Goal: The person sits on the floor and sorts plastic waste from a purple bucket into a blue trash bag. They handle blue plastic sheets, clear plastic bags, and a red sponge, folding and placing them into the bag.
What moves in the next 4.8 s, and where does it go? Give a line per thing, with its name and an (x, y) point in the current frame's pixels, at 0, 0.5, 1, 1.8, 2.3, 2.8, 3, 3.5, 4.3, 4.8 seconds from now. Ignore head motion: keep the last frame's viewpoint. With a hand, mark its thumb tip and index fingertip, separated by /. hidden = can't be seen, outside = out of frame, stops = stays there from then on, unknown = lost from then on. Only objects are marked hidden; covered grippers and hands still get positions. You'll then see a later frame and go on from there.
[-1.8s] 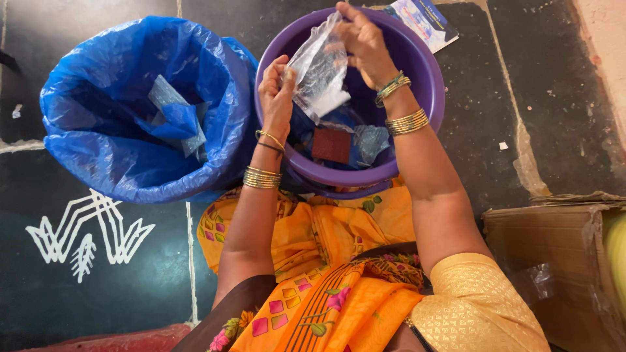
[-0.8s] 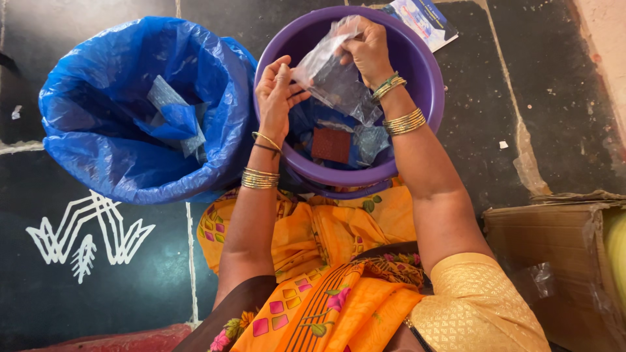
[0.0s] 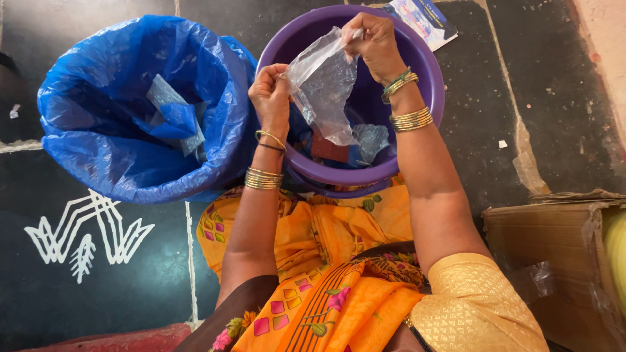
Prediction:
clear plastic bag: (323, 83) (323, 81) (326, 83) (313, 94) (309, 91) (314, 90) (319, 90) (305, 57) (291, 43) (293, 48)
left hand: (284, 74)/(288, 69) (282, 75)/(287, 69) (289, 69)/(291, 66) (277, 72)/(266, 59) (274, 70)/(263, 53) (288, 69)/(277, 59) (294, 70)/(289, 74) (273, 66)/(279, 60) (277, 64)/(277, 55) (276, 66)/(276, 55)
right hand: (341, 43)/(346, 38) (337, 46)/(344, 47) (341, 54)/(339, 48) (334, 54)/(340, 60) (334, 56)/(338, 63) (333, 50)/(339, 54) (333, 47)/(338, 35) (339, 34)/outside (307, 59)/(314, 46) (303, 74)/(300, 53)

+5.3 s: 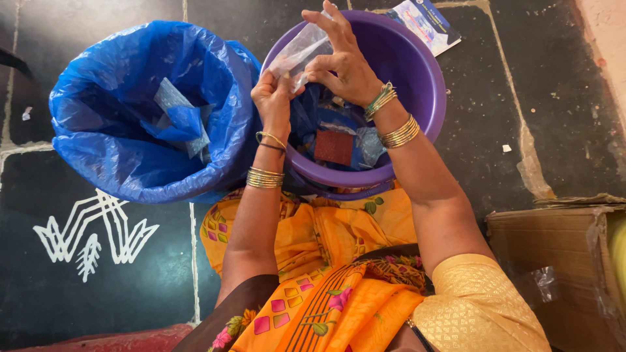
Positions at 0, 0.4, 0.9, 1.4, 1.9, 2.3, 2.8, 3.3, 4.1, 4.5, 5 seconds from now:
clear plastic bag: (299, 55) (307, 75) (307, 72) (312, 73) (309, 79) (307, 80) (310, 76) (302, 70) (307, 76) (308, 79) (331, 48)
left hand: (287, 71)/(290, 61) (295, 75)/(303, 68) (291, 71)/(284, 63) (293, 76)/(296, 75) (286, 70)/(292, 68) (295, 74)/(292, 76) (299, 75)/(298, 77) (288, 72)/(289, 77) (310, 81)/(302, 78) (302, 78)/(300, 85) (301, 77)/(301, 77)
right hand: (307, 81)/(311, 76) (310, 72)/(322, 66) (315, 67)/(318, 68) (316, 69)/(312, 65) (327, 67)/(314, 73) (313, 79)/(306, 59) (324, 68)/(313, 48) (315, 83)/(301, 67) (311, 77)/(310, 68) (311, 74)/(309, 74) (341, 43)/(340, 42)

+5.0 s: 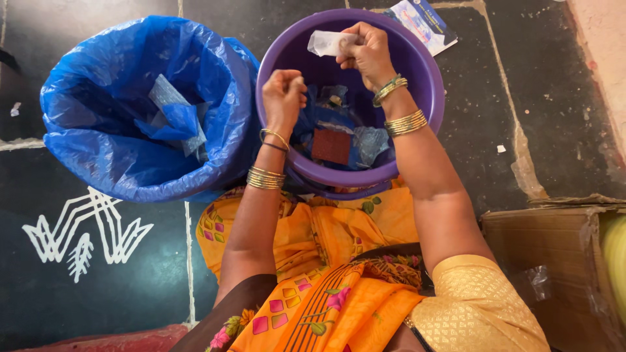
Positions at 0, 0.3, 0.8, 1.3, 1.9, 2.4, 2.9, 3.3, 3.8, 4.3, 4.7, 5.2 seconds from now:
clear plastic bag: (331, 44) (296, 67) (295, 68) (297, 72) (300, 78) (301, 75) (304, 80) (299, 74) (302, 69) (302, 69) (197, 55) (194, 112)
red bubble-textured sponge sheet: (332, 146) (332, 146) (332, 146) (332, 146) (332, 146) (332, 146) (332, 146) (332, 146) (332, 146) (332, 146) (332, 146) (329, 130)
left hand: (300, 74)/(299, 73) (312, 78)/(309, 85) (292, 72)/(295, 81) (289, 71)/(289, 76) (291, 74)/(291, 68) (289, 73)/(280, 51) (295, 70)/(296, 74) (288, 70)/(287, 74) (297, 71)/(292, 80) (287, 64)/(293, 85) (194, 67)/(189, 78) (273, 78)/(256, 69)
right hand: (341, 39)/(340, 37) (309, 65)/(314, 61) (303, 77)/(305, 77) (305, 70)/(307, 78) (311, 67)/(301, 63) (312, 74)/(300, 61) (314, 78)/(316, 79) (316, 57)/(312, 49) (303, 69)/(309, 73) (307, 52)/(315, 68) (323, 74)/(327, 74) (325, 150)/(312, 140)

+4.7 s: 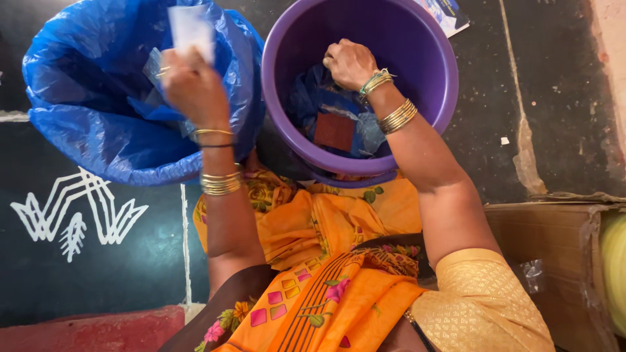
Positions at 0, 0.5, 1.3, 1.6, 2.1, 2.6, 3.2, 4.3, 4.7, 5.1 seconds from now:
clear plastic bag: (192, 31) (188, 93) stops
red bubble-textured sponge sheet: (334, 131) (331, 116) (326, 92) (333, 68) (347, 60) (292, 40) (302, 42) (327, 23) (328, 40) (312, 44)
small blue plastic scrap: hidden hidden (320, 58) (343, 30) (346, 23) (337, 28) (348, 58) hidden hidden hidden
left hand: (190, 44)/(184, 56) (275, 60)/(257, 49) (287, 48)/(292, 59) (303, 50)/(303, 48) (339, 110)/(340, 47) (279, 46)/(288, 47) (290, 49)/(293, 47) (290, 45)/(296, 60) (309, 62)/(315, 38) (292, 47)/(294, 51)
right hand: (325, 59)/(329, 59) (323, 139)/(310, 128) (318, 70)/(324, 64) (332, 37)/(343, 44) (339, 25)/(342, 41) (342, 21)/(343, 25) (342, 13)/(350, 13) (348, 4)/(356, 25) (340, 18)/(345, 40) (338, 22)/(324, 29)

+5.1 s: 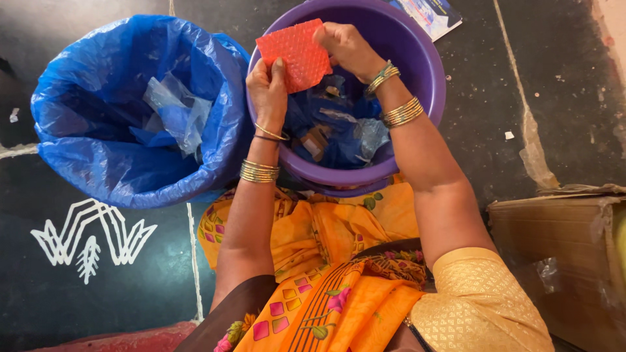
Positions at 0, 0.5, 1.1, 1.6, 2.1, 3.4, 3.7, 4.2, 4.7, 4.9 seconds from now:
red bubble-textured sponge sheet: (294, 56) (296, 59) (295, 56) (300, 56) (301, 34) (301, 55) (302, 53) (318, 68) (304, 54) (305, 60)
left hand: (279, 59)/(282, 63) (279, 61)/(284, 71) (281, 60)/(281, 73) (283, 60)/(282, 75) (277, 56)/(279, 61) (294, 67)/(294, 73) (294, 67)/(296, 78) (299, 69)/(296, 85) (292, 65)/(293, 73) (291, 67)/(292, 77)
right hand: (320, 32)/(309, 40) (311, 48)/(310, 48) (315, 42)/(307, 41) (316, 46)/(310, 43) (321, 31)/(330, 29) (311, 34)/(323, 44) (319, 22)/(338, 44) (334, 13)/(322, 23) (317, 31)/(321, 33) (313, 37)/(318, 42)

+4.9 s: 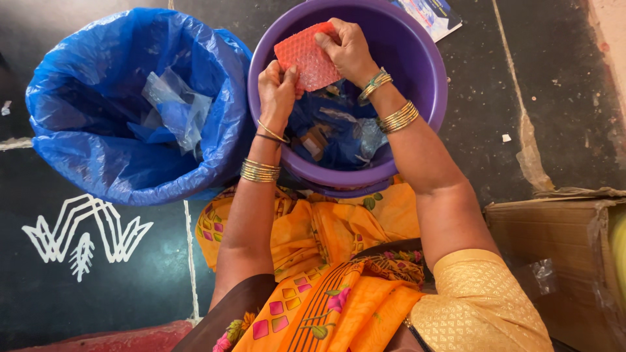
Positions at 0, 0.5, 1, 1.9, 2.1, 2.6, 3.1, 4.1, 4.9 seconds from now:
red bubble-textured sponge sheet: (308, 58) (304, 54) (303, 70) (300, 59) (308, 45) (301, 56) (302, 66) (295, 64) (301, 68)
left hand: (294, 64)/(294, 75) (284, 54)/(290, 80) (282, 53)/(283, 72) (268, 54)/(282, 77) (280, 52)/(288, 61) (283, 60)/(285, 64) (273, 62)/(283, 57) (284, 61)/(282, 64) (279, 63)/(290, 57)
right hand: (316, 35)/(322, 40) (319, 23)/(332, 39) (306, 42)/(322, 50) (313, 28)/(325, 40) (326, 25)/(327, 28) (310, 43)/(309, 35) (323, 48)/(309, 49) (304, 48)/(304, 29) (315, 54)/(302, 57)

